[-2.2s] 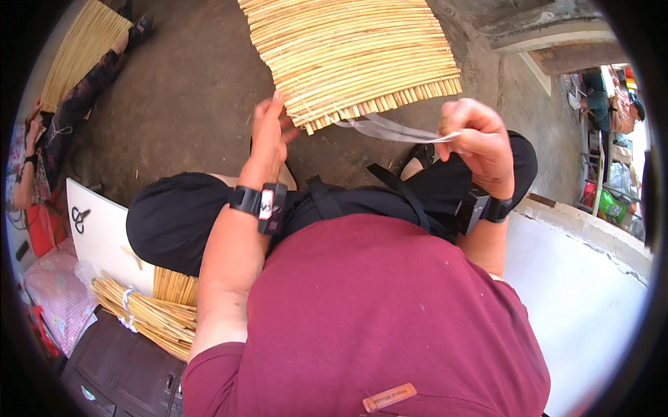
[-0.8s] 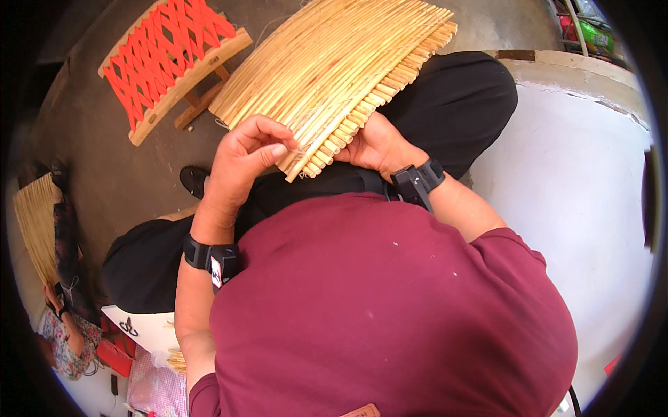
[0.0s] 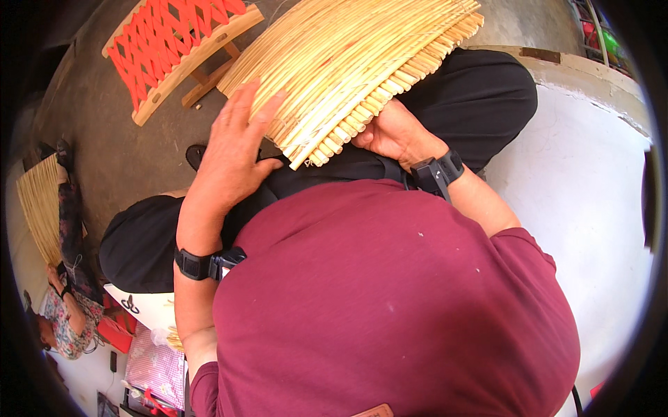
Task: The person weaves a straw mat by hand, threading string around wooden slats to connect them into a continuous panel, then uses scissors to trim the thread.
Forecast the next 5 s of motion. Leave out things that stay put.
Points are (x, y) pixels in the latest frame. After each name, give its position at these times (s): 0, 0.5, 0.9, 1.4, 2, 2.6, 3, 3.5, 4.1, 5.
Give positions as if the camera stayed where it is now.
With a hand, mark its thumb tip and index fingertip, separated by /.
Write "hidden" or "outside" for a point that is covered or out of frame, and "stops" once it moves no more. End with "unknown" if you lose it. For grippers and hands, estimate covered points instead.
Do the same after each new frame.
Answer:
woven straw mat: (339, 60) (338, 58) (335, 44) outside (150, 44) (178, 38) (187, 39) (161, 40) (161, 61) (161, 61)
white string with needle: hidden hidden hidden (277, 69) (138, 142) (153, 132) (141, 145) (159, 128) (141, 67) (170, 73)
left hand: (266, 153)/(281, 94) (280, 147)/(307, 104) (320, 163)/(328, 94) (259, 59)/(243, 39) (122, 140)/(127, 122) (138, 116)/(160, 109) (144, 109)/(159, 107) (154, 124)/(150, 117) (128, 130)/(126, 124) (143, 161)/(148, 153)
right hand: (354, 85)/(338, 97) (339, 102)/(335, 116) (345, 85)/(337, 103) (292, 47)/(283, 56) (145, 141)/(156, 152) (164, 137)/(171, 145) (151, 155)/(156, 161) (138, 125)/(149, 135) unknown

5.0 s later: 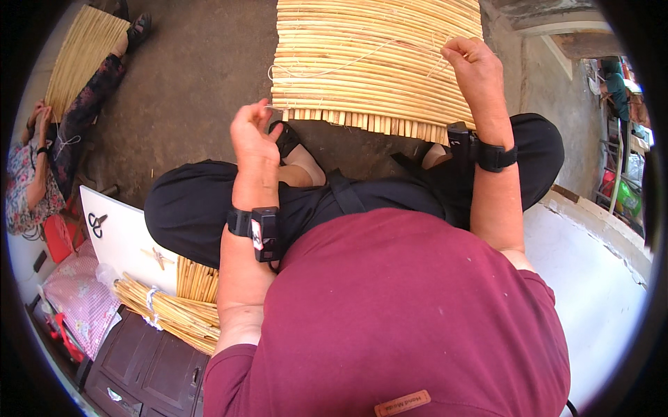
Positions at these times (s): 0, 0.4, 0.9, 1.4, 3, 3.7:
white string with needle: (360, 57) (343, 64) (325, 66) (305, 65) (301, 66) (244, 76)
left hand: (254, 101)/(260, 97) (278, 69)/(280, 74) (260, 66)/(266, 64) (254, 74)/(260, 71) (271, 80)/(272, 88) (241, 80)/(249, 84)
right hand: (446, 49)/(449, 48) (356, 124)/(345, 122) (343, 91)/(339, 89) (319, 76)/(316, 76) (324, 74)/(319, 72) (262, 79)/(259, 75)

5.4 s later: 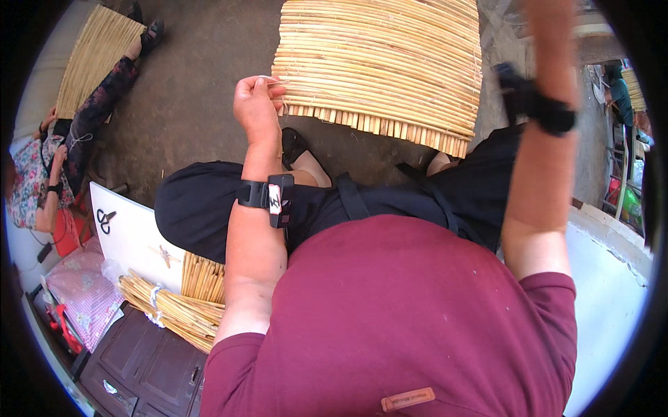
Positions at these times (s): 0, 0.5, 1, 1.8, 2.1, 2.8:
white string with needle: (313, 75) (369, 61) (373, 56) (372, 56) (372, 53) (359, 57)
right hand: outside (316, 87)/(311, 86) (311, 84)/(309, 83) (312, 81)/(311, 80) (311, 76)/(312, 75) (290, 77)/(292, 75)

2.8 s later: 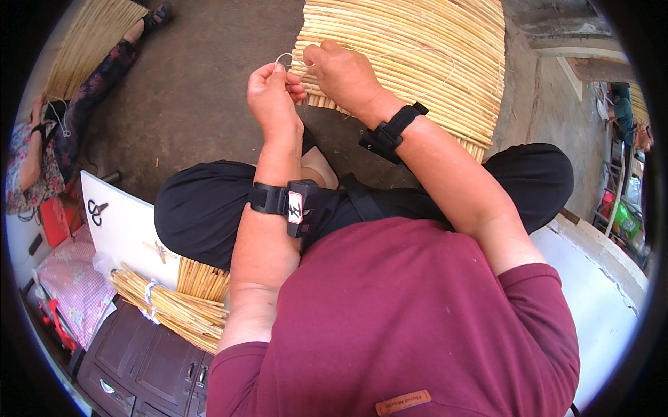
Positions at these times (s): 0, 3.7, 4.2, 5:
white string with needle: (391, 55) (493, 71) (518, 51) (310, 70)
left hand: (279, 66)/(282, 67) (303, 61)/(300, 66) (301, 59)/(304, 59) (276, 54)/(296, 59)

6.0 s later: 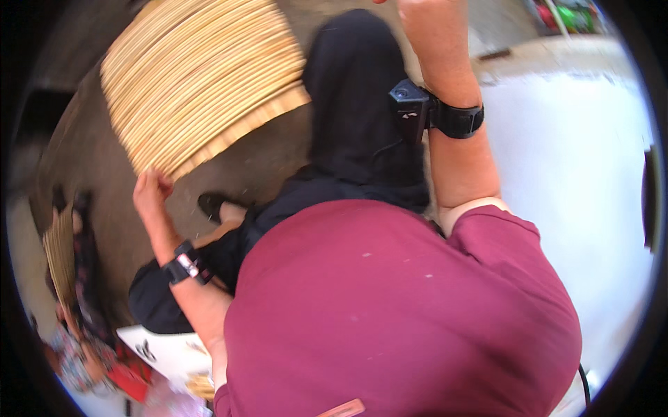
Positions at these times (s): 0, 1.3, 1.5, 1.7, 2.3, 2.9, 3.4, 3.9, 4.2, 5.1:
white string with needle: hidden hidden hidden (232, 63) (183, 115) (141, 178) (140, 176) (113, 187) (117, 163) (168, 262)
copper-handled scissors: hidden hidden (407, 104) (433, 64) (261, 82) (179, 152) (174, 154) (226, 133) (303, 125) (339, 85)
left hand: (150, 163)/(160, 170) (159, 166)/(166, 167) (142, 194)/(134, 179) (141, 194)/(140, 186) (160, 182)/(159, 187) (161, 170)/(163, 173) (162, 173)/(163, 176) (124, 178)/(127, 180) (148, 160)/(148, 158) (145, 297)/(153, 296)
right hand: outside (389, 153)/(387, 151) (402, 107)/(401, 104) (425, 66)/(422, 60) (248, 94)/(233, 66) (189, 150)/(177, 143) (185, 151)/(178, 145) (228, 139)/(210, 130) (304, 133)/(306, 126) (295, 164)/(305, 171)

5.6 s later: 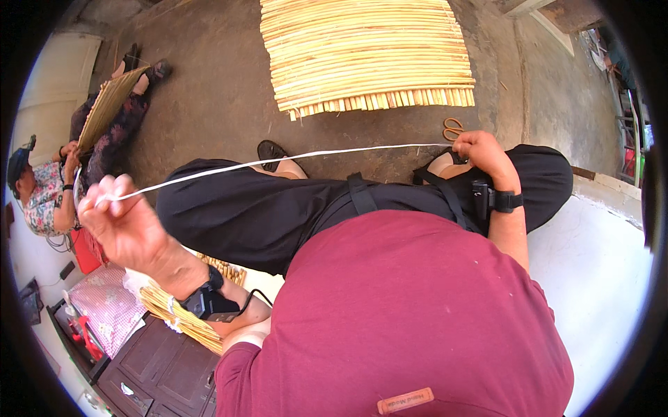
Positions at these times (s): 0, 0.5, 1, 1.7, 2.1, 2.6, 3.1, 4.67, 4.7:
woven straw mat: (365, 44) (365, 44) (365, 44) (365, 44) (365, 44) (369, 21) (368, 22) (363, 36) (363, 36)
white string with needle: (303, 154) (374, 165) (333, 162) (311, 160) (356, 145) (379, 134) stops
left hand: (91, 205)/(98, 200) (354, 167)/(352, 164) (331, 167)/(327, 163) (323, 141)/(319, 149) (330, 120)/(329, 95) (358, 119)/(367, 76) (351, 99)/(365, 76) (389, 107)/(406, 90) (389, 107)/(407, 90)
right hand: (460, 150)/(459, 150) (381, 180)/(367, 177) (366, 164)/(339, 132) (344, 160)/(348, 164) (400, 117)/(398, 119) (490, 82)/(467, 86) (470, 80)/(459, 84) (448, 88)/(435, 95) (446, 88)/(434, 96)

